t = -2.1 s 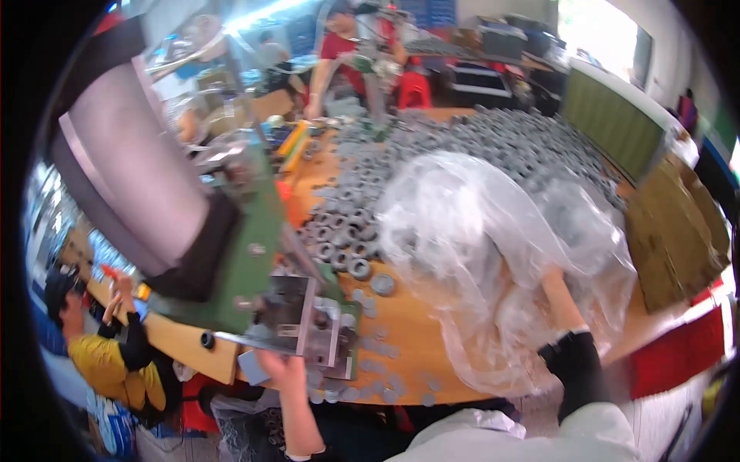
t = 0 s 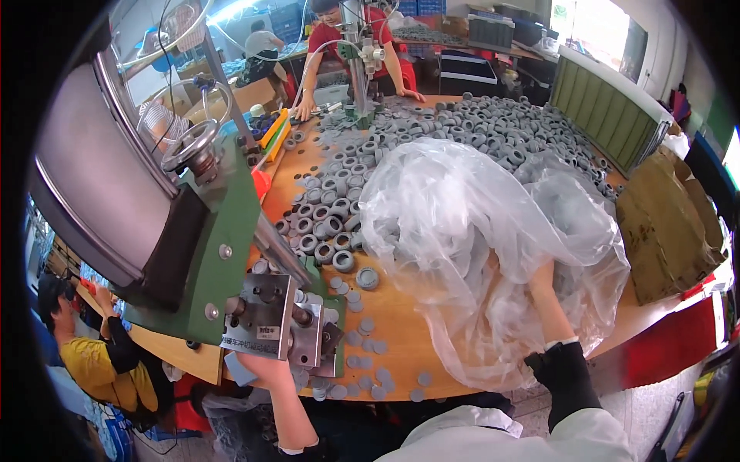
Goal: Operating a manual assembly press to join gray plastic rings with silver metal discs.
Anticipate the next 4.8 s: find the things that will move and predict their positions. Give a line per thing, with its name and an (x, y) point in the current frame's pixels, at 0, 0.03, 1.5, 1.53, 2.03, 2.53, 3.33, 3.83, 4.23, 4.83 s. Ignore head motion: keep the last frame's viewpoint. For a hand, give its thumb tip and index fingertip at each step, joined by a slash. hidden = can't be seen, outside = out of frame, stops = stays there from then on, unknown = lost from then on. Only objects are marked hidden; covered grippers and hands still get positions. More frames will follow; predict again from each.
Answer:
gray plastic ring: hidden hidden hidden hidden hidden (546, 296) (292, 351) (284, 347) (280, 344) (275, 340)
left hand: (270, 326)/(243, 319) (272, 326)/(246, 320) (256, 361)/(241, 346) (252, 364)/(238, 350) (266, 344)/(239, 329) (275, 348)/(253, 344) (256, 377)/(242, 371) (259, 356)/(248, 345) stops
right hand: (523, 250)/(532, 238) (525, 253)/(534, 241) (420, 337)/(420, 322) (448, 328)/(448, 318) (512, 249)/(513, 238) (548, 288)/(544, 279) (301, 370)/(299, 340) (275, 348)/(274, 333) (277, 346)/(278, 330) (367, 356)/(367, 328)

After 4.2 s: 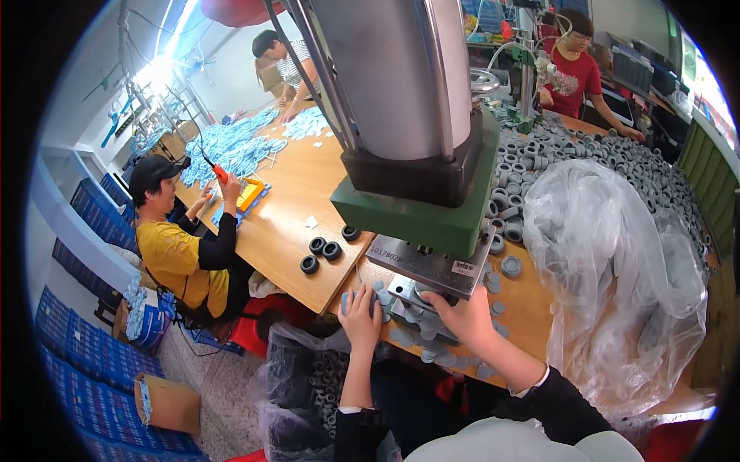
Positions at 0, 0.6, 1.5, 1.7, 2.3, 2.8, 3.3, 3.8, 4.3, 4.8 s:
large clear plastic bag: (613, 275) (613, 275) (615, 286) (628, 295) (609, 278) (606, 290) (619, 301) (643, 259) (649, 281) (646, 285)
left hand: (377, 304)/(370, 290) (377, 304)/(370, 288) (569, 317)/(544, 261) (584, 295)/(557, 248) (559, 251)/(561, 247) (539, 272)/(537, 259) (557, 329)/(561, 291) (599, 239)/(595, 198) (592, 263)/(609, 241) (615, 282)/(646, 256)
right hand: (430, 296)/(436, 281) (509, 330)/(519, 306) (697, 277)/(700, 268) (677, 332)/(686, 315) (617, 335)/(635, 323) (635, 331)/(644, 328) (634, 339)/(647, 332) (677, 291)/(677, 285) (711, 297)/(712, 289) (674, 317)/(701, 284)

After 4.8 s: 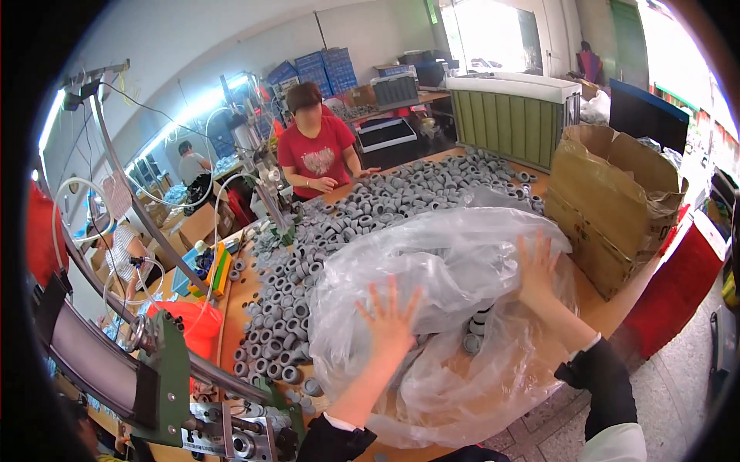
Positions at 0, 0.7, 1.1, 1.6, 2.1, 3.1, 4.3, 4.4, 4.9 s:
large clear plastic bag: (439, 312) (436, 307) (448, 317) (445, 318) (436, 319) (426, 320) stops
gray plastic ring: (243, 445) (243, 445) (243, 445) (243, 445) (243, 445) outside hidden hidden hidden
gray plastic ring: (472, 343) (472, 343) (472, 343) (473, 343) (524, 339) (279, 448) hidden hidden outside
gray plastic ring: hidden hidden hidden hidden hidden hidden hidden (427, 330) (400, 378)
left hand: (413, 328)/(421, 288) (446, 405)/(451, 360) (444, 424)/(453, 395) (446, 407)/(449, 374) (432, 393)/(430, 367) outside (259, 449)/(232, 442) (252, 434)/(229, 427) outside
right hand: (517, 289)/(523, 238) (497, 339)/(488, 315) (523, 366)/(520, 348) (473, 354)/(471, 336) (520, 353)/(525, 330) outside/(276, 434) (423, 353)/(426, 323) (420, 349)/(427, 318) (394, 389)/(393, 366)

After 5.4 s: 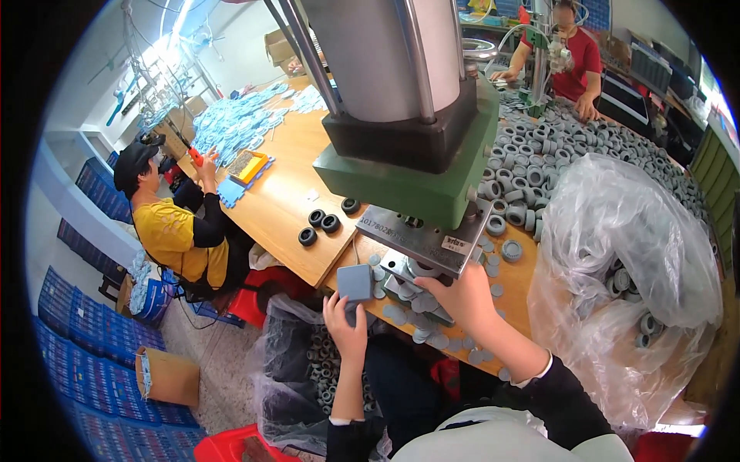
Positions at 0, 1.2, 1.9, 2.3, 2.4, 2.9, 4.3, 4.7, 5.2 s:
gray plastic ring: hidden (610, 297) (442, 295) (426, 286) (422, 284) (405, 274) hidden hidden hidden
gray plastic ring: hidden hidden hidden (610, 286) (611, 286) (544, 291) hidden hidden hidden
left hand: (359, 308)/(345, 298) (425, 269)/(401, 253) (369, 281)/(358, 266) (374, 284)/(361, 264) (398, 281)/(379, 257) (421, 272)/(395, 255) (422, 264)/(403, 249) (337, 316)/(306, 307) (359, 284)/(348, 264)
right hand: (422, 282)/(432, 261) (597, 308)/(608, 291) (447, 291)/(457, 263) (611, 294)/(618, 287) (603, 298)/(613, 286) (543, 306)/(560, 279) (563, 316)/(572, 290) (420, 282)/(427, 261) (582, 292)/(596, 276)

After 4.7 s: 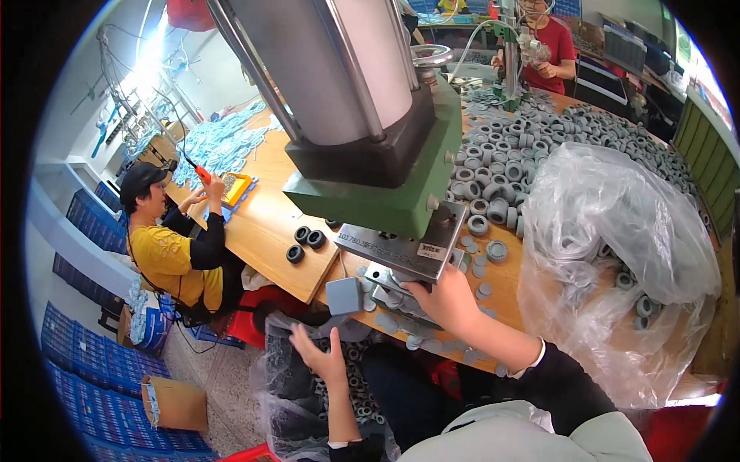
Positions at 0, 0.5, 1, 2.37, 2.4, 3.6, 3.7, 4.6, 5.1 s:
left hand: (332, 328)/(301, 322) (351, 295)/(338, 277) (405, 261)/(384, 245) (370, 291)/(351, 270) (378, 293)/(357, 272) (348, 299)/(337, 286) (343, 298)/(333, 286) (406, 285)/(380, 273) (342, 317)/(321, 305)
right hand: (407, 288)/(412, 266) (573, 281)/(586, 263) (616, 289)/(625, 272) (603, 280)/(616, 265) (603, 283)/(617, 266) (500, 292)/(511, 268) (571, 274)/(577, 264) (498, 316)/(504, 277) (405, 286)/(411, 262)

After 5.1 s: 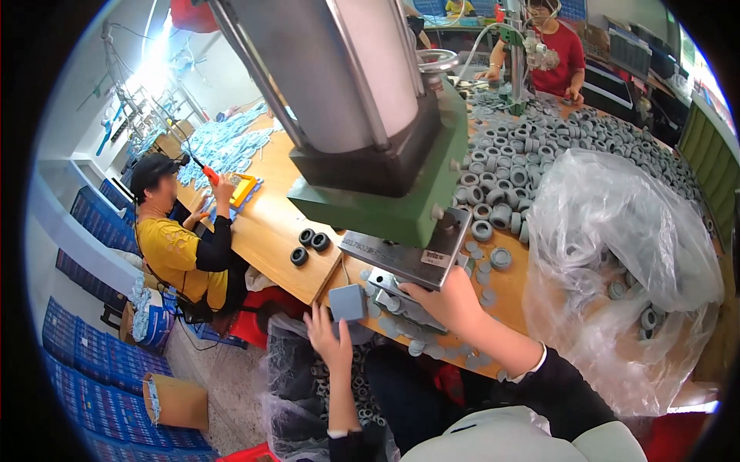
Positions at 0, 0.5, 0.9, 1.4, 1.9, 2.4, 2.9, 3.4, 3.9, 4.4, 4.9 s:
gray plastic ring: (501, 259) (498, 258) (499, 296) hidden hidden hidden hidden hidden hidden hidden hidden
gray plastic ring: hidden hidden hidden hidden (614, 287) (590, 282) (442, 299) (401, 310) (367, 318) (340, 324) hidden
gray plastic ring: hidden hidden hidden hidden (651, 316) (651, 316) (651, 316) (651, 316) (647, 324) (505, 299) hidden
left hand: (343, 322)/(322, 309) (365, 300)/(352, 281) (424, 265)/(402, 252) (336, 329)/(316, 324) (342, 297)/(329, 280) (399, 273)/(382, 264) (325, 331)/(304, 329) (360, 292)/(350, 279) (394, 278)/(370, 257) (350, 314)/(330, 310) (346, 311)/(330, 299)
right hand: (407, 293)/(413, 269) (497, 271)/(499, 244) (495, 313)/(507, 278) (404, 292)/(419, 262) (600, 295)/(614, 281) (589, 289)/(595, 279) (418, 306)/(426, 273) (475, 312)/(495, 276) (636, 336)/(647, 327) (493, 323)/(499, 300) (397, 294)/(412, 263)

